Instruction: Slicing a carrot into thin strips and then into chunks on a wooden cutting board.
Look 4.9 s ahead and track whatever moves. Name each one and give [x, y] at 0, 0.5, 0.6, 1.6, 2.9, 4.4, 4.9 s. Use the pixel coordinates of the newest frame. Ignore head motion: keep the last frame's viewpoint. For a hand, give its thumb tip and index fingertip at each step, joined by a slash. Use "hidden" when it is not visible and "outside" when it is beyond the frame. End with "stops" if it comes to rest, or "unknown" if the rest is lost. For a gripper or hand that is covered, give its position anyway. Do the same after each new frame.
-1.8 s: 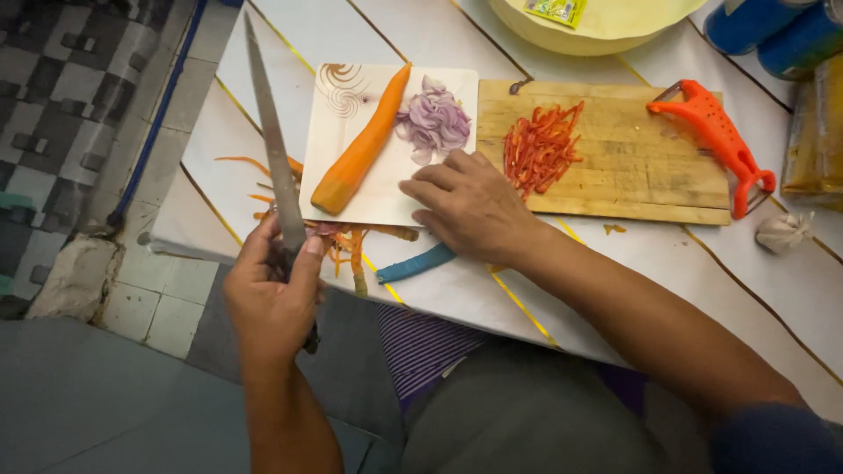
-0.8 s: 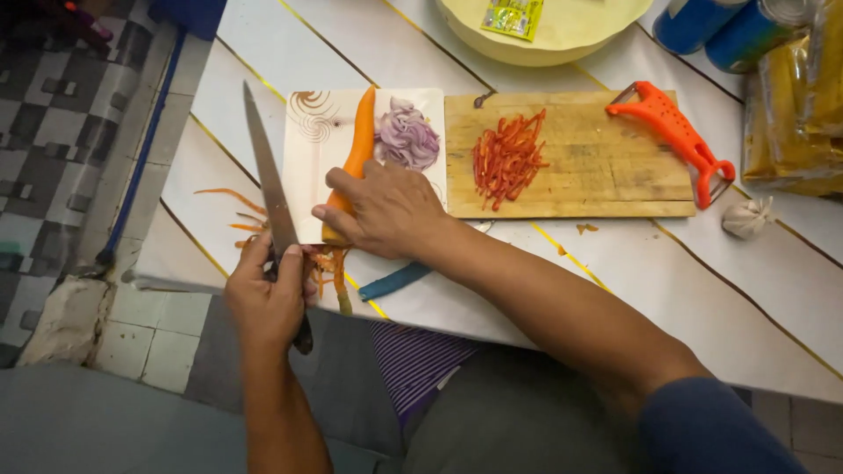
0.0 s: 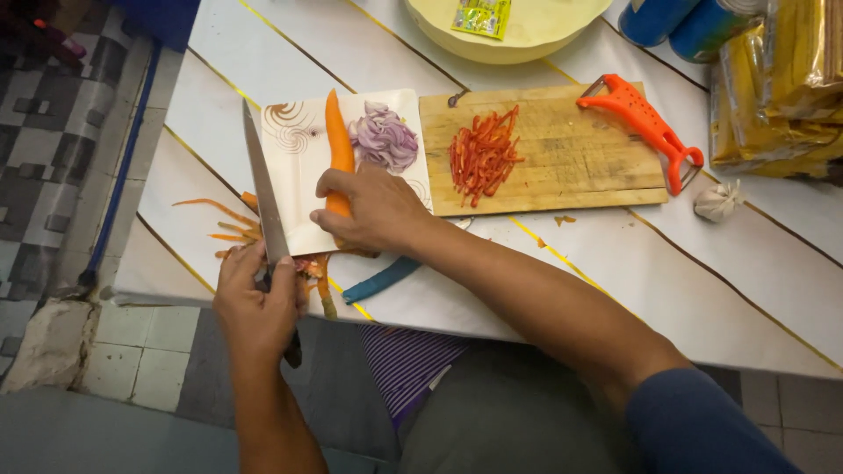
large kitchen knife with black handle: [273, 233] [264, 239] [269, 244] [397, 243] [447, 234] [322, 277] [277, 263]
peeled carrot: [342, 161] [414, 125] [484, 122] [569, 138] stops
bunch of red pepper strips: [483, 155] [483, 155] [483, 155] [483, 155] [476, 159] [345, 167] [324, 205]
left hand: [290, 261]/[272, 238] [277, 273]/[271, 252] [280, 278]/[284, 266] [396, 266]/[405, 247] [444, 244]/[439, 224] [317, 284]/[331, 255] [279, 278]/[273, 252]
right hand: [318, 215]/[319, 196] [416, 201]/[399, 177] [473, 188]/[463, 163] [510, 220]/[523, 117] [479, 182]/[460, 142] [335, 184]/[324, 162] [350, 194]/[316, 170]

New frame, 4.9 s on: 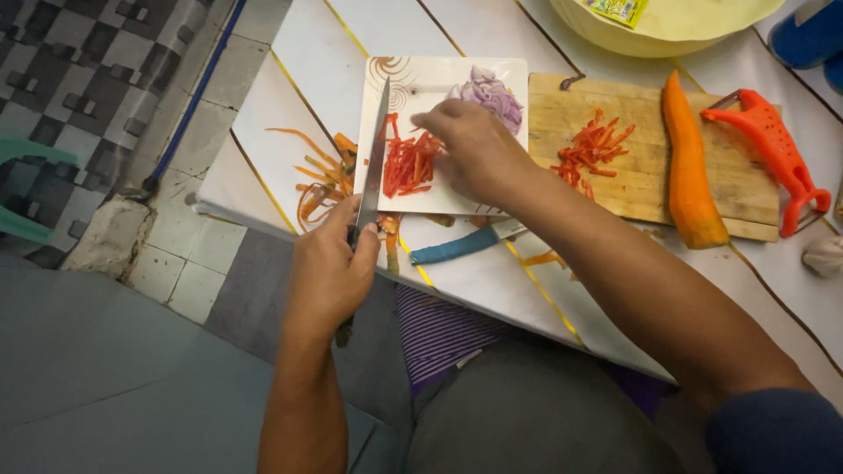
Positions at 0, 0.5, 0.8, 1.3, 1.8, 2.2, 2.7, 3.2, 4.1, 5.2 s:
large kitchen knife with black handle: [367, 211] [359, 221] [364, 225] [361, 213] [464, 238] [515, 246] [536, 230] [558, 231] [379, 231] [502, 251]
bunch of red pepper strips: [591, 149] [591, 149] [591, 149] [591, 149] [594, 160] [593, 147] [599, 145] [596, 147] [408, 157] hidden
left hand: [368, 226]/[364, 199] [353, 243]/[359, 215] [358, 243]/[363, 217] [353, 234]/[357, 208] [455, 269]/[459, 236] [511, 261]/[515, 236] [532, 241]/[528, 220] [558, 234]/[561, 218] [375, 251]/[385, 220] [496, 272]/[502, 246]
right hand: [442, 159]/[415, 127] [419, 167]/[398, 153] [409, 161]/[398, 144] [426, 172]/[418, 155] [566, 209]/[594, 119] [592, 162]/[602, 121] [602, 189]/[613, 116] [586, 163]/[578, 136] [427, 158]/[401, 149] [613, 192]/[614, 132]

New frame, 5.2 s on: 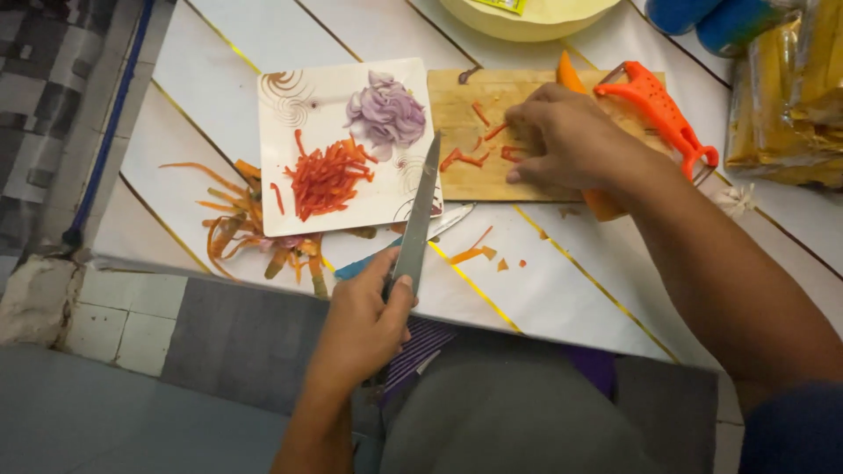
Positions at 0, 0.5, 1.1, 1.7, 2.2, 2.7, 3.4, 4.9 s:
large kitchen knife with black handle: [410, 257] [439, 237] [445, 233] [459, 236] [450, 239] [309, 251] [280, 253] [258, 264]
small bunch of red pepper strips: [481, 144] [482, 141] [480, 148] [482, 148] [463, 149] [306, 152] hidden hidden
left hand: [404, 279]/[412, 250] [435, 253]/[447, 243] [443, 250]/[442, 224] [451, 253]/[451, 229] [444, 253]/[452, 229] [310, 278]/[308, 239] [283, 281]/[277, 244] [264, 298]/[257, 266]
right hand: [513, 178]/[507, 120] [489, 176]/[495, 86] [503, 164]/[492, 134] [486, 168]/[475, 133] [467, 152]/[465, 144] [322, 153]/[307, 144] [479, 157]/[471, 163] [294, 213]/[290, 212]

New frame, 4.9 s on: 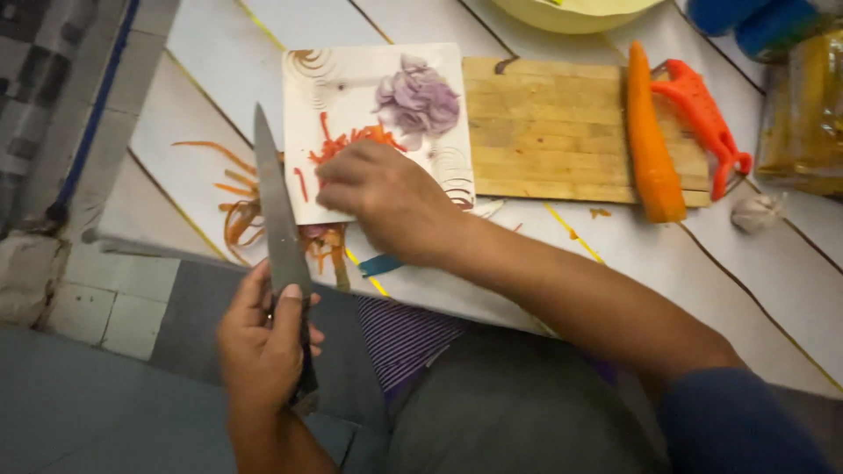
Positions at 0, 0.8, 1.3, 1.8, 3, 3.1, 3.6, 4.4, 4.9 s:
large kitchen knife with black handle: [286, 253] [294, 262] [291, 263] [288, 257] [298, 251] [282, 255] [276, 246] [287, 258] [268, 258]
peeled carrot: [644, 134] [644, 134] [644, 134] [644, 134] [628, 136] [628, 130] stops
bunch of red pepper strips: [353, 147] [353, 147] [353, 147] [353, 147] [353, 147] [353, 147] [353, 147] [353, 147] [348, 170]
left hand: [293, 289]/[283, 256] [300, 295]/[288, 263] [299, 299]/[288, 266] [295, 292]/[284, 262] [315, 285]/[301, 261] [304, 286]/[283, 262] [299, 284]/[276, 254] [310, 293]/[284, 267] [287, 287]/[266, 264]
right hand: [329, 201]/[323, 200] [519, 148]/[512, 154] [338, 194]/[341, 194] [482, 130]/[470, 133] [648, 163]/[636, 146] [656, 160]/[646, 139] [642, 147]/[640, 127] [435, 181]/[407, 161] [396, 157]/[362, 134]

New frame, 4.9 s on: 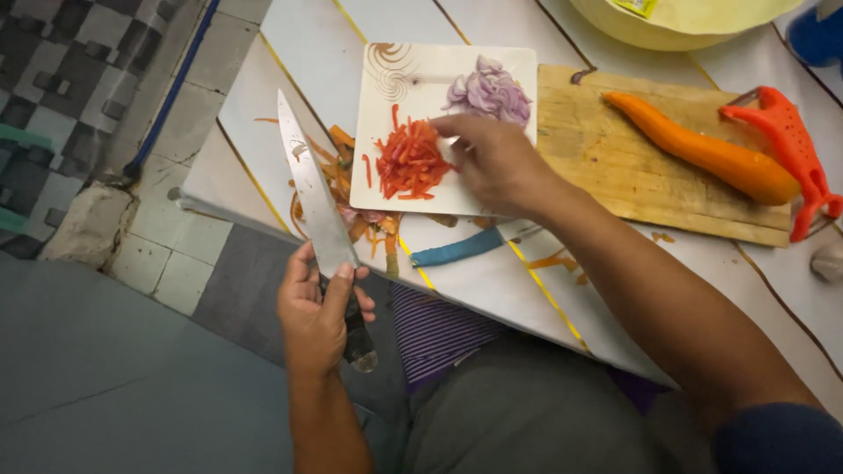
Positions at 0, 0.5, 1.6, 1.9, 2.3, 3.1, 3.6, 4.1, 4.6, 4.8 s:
large kitchen knife with black handle: [328, 234] [325, 237] [386, 207] [478, 206] [567, 215] [492, 202] [415, 214] [503, 232] [619, 253] [578, 240]
peeled carrot: [698, 149] [698, 149] [698, 151] [724, 168] [711, 165] [710, 154] [704, 153] [704, 154] [701, 156] [701, 160]
left hand: [343, 264]/[324, 240] [341, 266]/[324, 242] [404, 253]/[383, 222] [489, 260]/[464, 220] [569, 266]/[555, 227] [505, 255]/[480, 216] [440, 260]/[419, 238] [514, 282]/[494, 247] [612, 303]/[603, 259] [581, 285]/[567, 248]
right hand: [461, 153]/[432, 127] [452, 139]/[418, 115] [682, 166]/[697, 129] [702, 199]/[728, 145] [741, 208]/[746, 149] [733, 186]/[751, 139] [718, 175]/[738, 138] [718, 175]/[740, 137] [715, 177]/[736, 144] [717, 182]/[735, 147]

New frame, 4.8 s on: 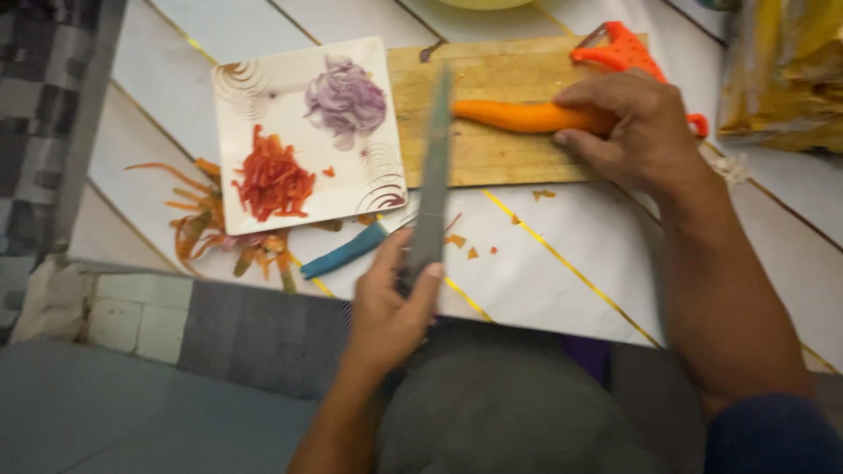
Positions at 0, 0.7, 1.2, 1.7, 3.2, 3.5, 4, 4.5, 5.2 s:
large kitchen knife with black handle: [428, 224] [403, 200] [428, 199] [437, 203] [499, 188] [504, 192] [478, 186] [496, 187] [483, 185]
peeled carrot: [537, 117] [549, 132] [544, 113] [549, 119] [541, 102] [539, 104] [538, 100] [532, 96] [530, 97]
left hand: [436, 267]/[423, 233] [416, 247]/[405, 216] [437, 248]/[427, 213] [447, 247]/[435, 209] [505, 227]/[503, 184] [510, 231]/[508, 187] [486, 218]/[479, 175] [501, 226]/[498, 180] [491, 220]/[480, 173]
right hand: [559, 135]/[561, 97] [590, 157]/[588, 94] [581, 138]/[595, 83] [621, 154]/[613, 87] [616, 130]/[620, 77] [627, 134]/[616, 86] [623, 124]/[617, 83] [616, 115]/[613, 79] [611, 120]/[609, 80]

